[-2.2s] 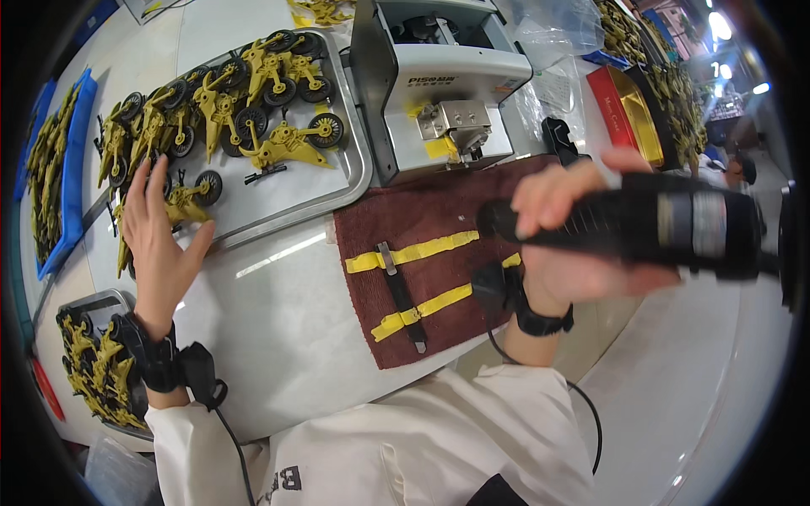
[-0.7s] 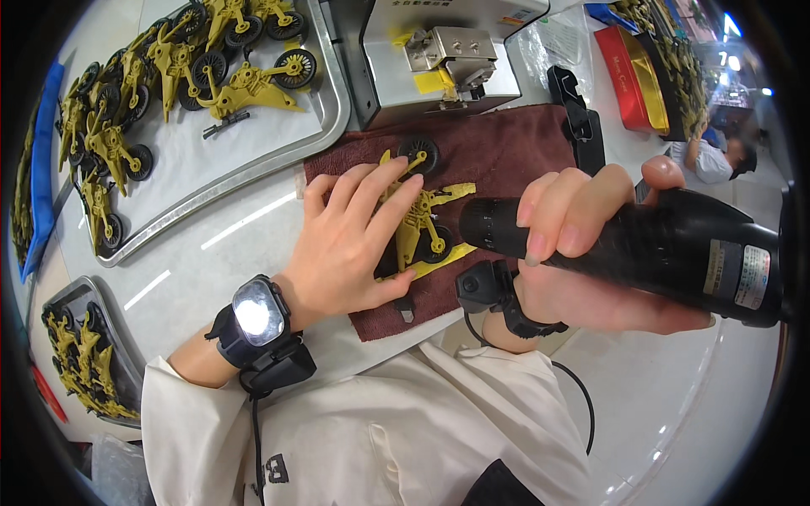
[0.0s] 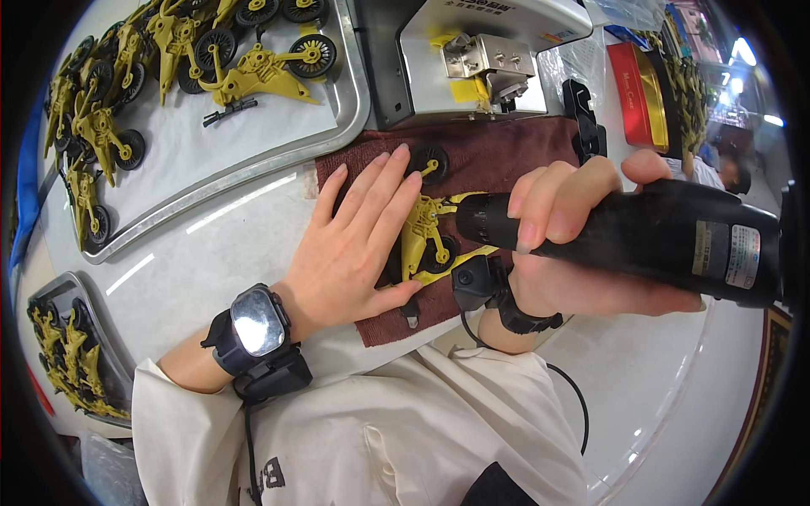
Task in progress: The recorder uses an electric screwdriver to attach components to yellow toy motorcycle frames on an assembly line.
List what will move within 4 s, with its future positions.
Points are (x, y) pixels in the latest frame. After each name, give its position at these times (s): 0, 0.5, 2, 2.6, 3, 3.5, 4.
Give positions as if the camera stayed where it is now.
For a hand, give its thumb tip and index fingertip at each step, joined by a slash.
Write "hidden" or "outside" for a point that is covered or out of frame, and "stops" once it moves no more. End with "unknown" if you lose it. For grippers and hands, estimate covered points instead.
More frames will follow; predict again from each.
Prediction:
black electric screwdriver: (626, 235) (654, 265) (673, 122) (641, 165) (696, 215) (619, 370) (601, 355)
right hand: (690, 330)/(651, 145) (695, 386)/(714, 172) unknown

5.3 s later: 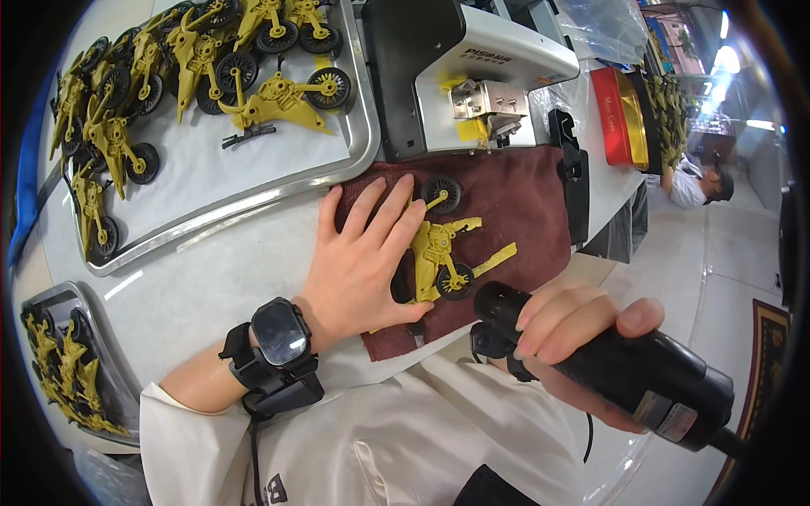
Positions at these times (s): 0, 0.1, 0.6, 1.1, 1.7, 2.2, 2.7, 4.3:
black electric screwdriver: (607, 359) (607, 357) (669, 254) (618, 358) (565, 380) (603, 243) (604, 237) (606, 284)
yellow toy motorcycle: (433, 248) (434, 247) (436, 249) (429, 252) (428, 251) (406, 282) hidden hidden
yellow toy motorcycle: (111, 142) (111, 142) (111, 142) (111, 142) (111, 142) (111, 142) (111, 142) (426, 249)
left hand: (420, 299)/(420, 204) (420, 298)/(420, 205) (421, 301)/(434, 211) (419, 301)/(430, 207) (416, 294)/(428, 206) (406, 323)/(403, 218) (106, 250)/(36, 174) (418, 294)/(431, 206)
right hand: (621, 442)/(634, 312) (618, 447)/(628, 316) (720, 371)/(742, 169) (635, 446)/(657, 315) (562, 453)/(544, 348) (662, 282)/(627, 188) (606, 232)/(608, 178) (607, 371)/(597, 222)

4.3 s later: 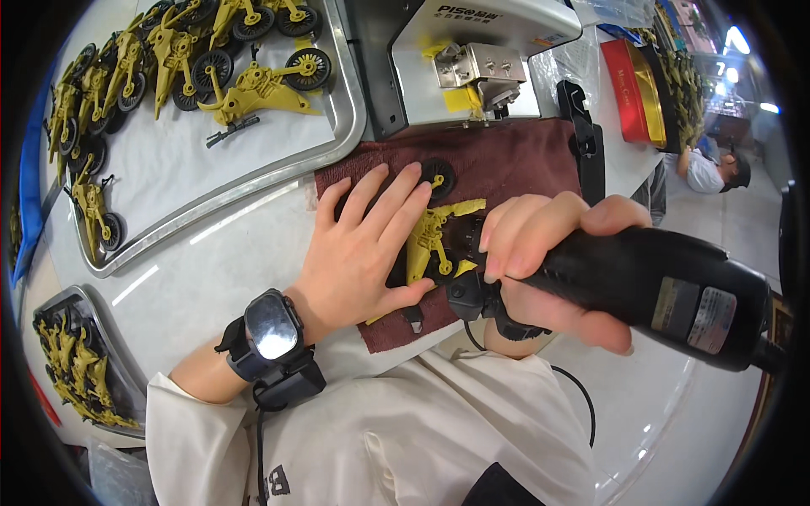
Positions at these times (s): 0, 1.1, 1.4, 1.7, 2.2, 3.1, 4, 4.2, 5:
black electric screwdriver: (620, 278) (611, 246) (675, 259) (678, 100) (640, 202) (668, 291) (629, 304) (678, 158) (690, 118)
right hand: (616, 378)/(609, 204) (614, 373)/(598, 138) (708, 390)/(742, 167) (772, 173)/(667, 13) (678, 269)/(618, 94) (690, 399)/(731, 203) (642, 389)/(660, 241) (766, 274)/(726, 79) unknown

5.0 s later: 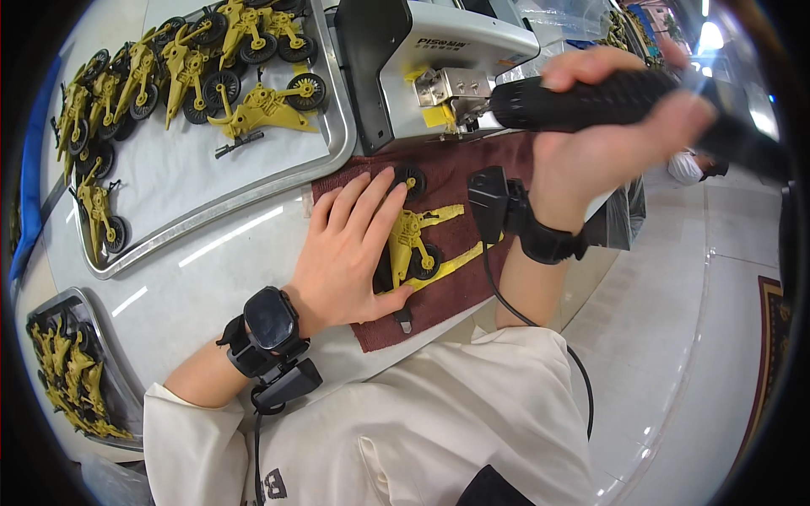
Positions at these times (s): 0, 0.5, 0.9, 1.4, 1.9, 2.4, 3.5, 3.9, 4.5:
black electric screwdriver: (626, 104) (566, 348) (548, 327) (597, 244) (575, 207) (676, 138) (587, 239) (569, 235) (614, 199)
yellow toy motorcycle: (405, 235) (402, 238) (406, 235) (406, 251) (66, 364) hidden hidden hidden hidden
yellow toy motorcycle: (94, 205) (94, 205) (94, 205) (94, 205) (94, 205) (87, 221) (407, 232) stops
left hand: (402, 285)/(402, 188) (399, 284)/(405, 194) (402, 280)/(412, 190) (400, 296)/(402, 208) (74, 356)/(36, 322) (85, 265)/(78, 187) (399, 281)/(402, 194) (403, 278)/(405, 192) (406, 288)/(399, 185)
right hand: (714, 119)/(639, 34) (574, 437)/(626, 267) (495, 402)/(539, 271) (637, 254)/(624, 190) (601, 206)/(580, 163) (734, 186)/(667, 57) (637, 324)/(607, 163) (593, 333)/(555, 180) (688, 300)/(656, 92)

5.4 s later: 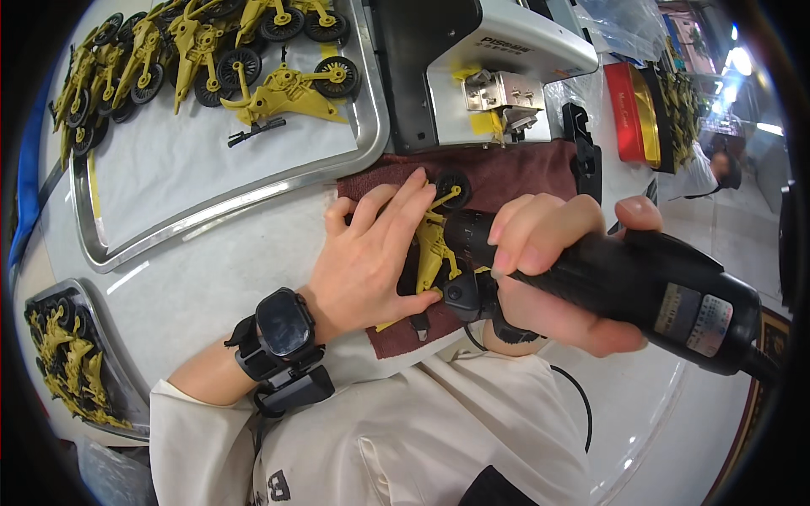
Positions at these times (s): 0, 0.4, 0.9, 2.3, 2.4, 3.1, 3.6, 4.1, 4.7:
black electric screwdriver: (607, 278) (606, 291) (620, 292) (617, 298) (622, 298) (628, 295) (608, 283) (700, 198) (693, 171)
right hand: (633, 374)/(640, 193) (637, 391)/(652, 204) (662, 385)/(684, 206) (681, 378)/(692, 235) (683, 382)/(697, 239) (681, 383)/(699, 228) (605, 378)/(586, 181) (759, 324)/(761, 144) (763, 221)/(707, 98)

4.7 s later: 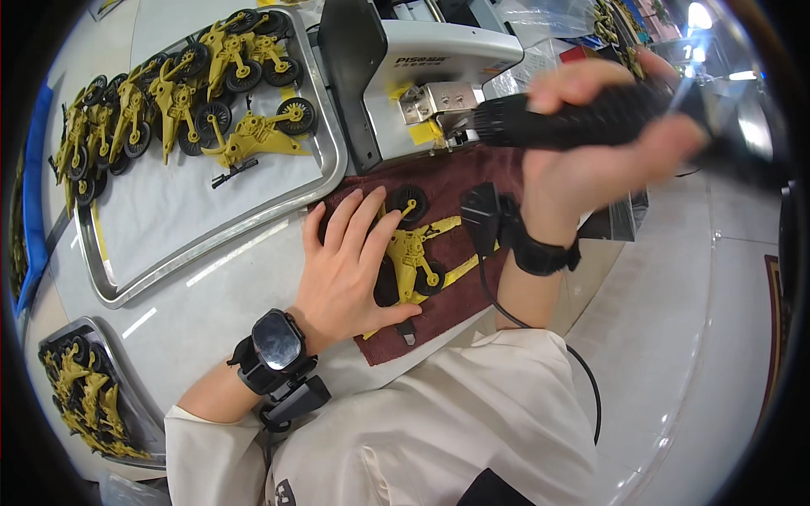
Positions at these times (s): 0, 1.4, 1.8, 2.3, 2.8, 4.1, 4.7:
black electric screwdriver: (620, 121) (577, 275) (573, 276) (574, 189) (559, 172) (570, 308) (600, 217)
left hand: (408, 306)/(396, 215) (387, 274)/(405, 259) (388, 279)/(408, 261) (406, 301)/(397, 214) (412, 304)/(398, 210) stops
right hand: (709, 142)/(625, 46) (666, 332)/(634, 192) (658, 339)/(625, 189) (656, 252)/(580, 100) (614, 240)/(514, 108) (584, 381)/(561, 256) (701, 285)/(632, 114)

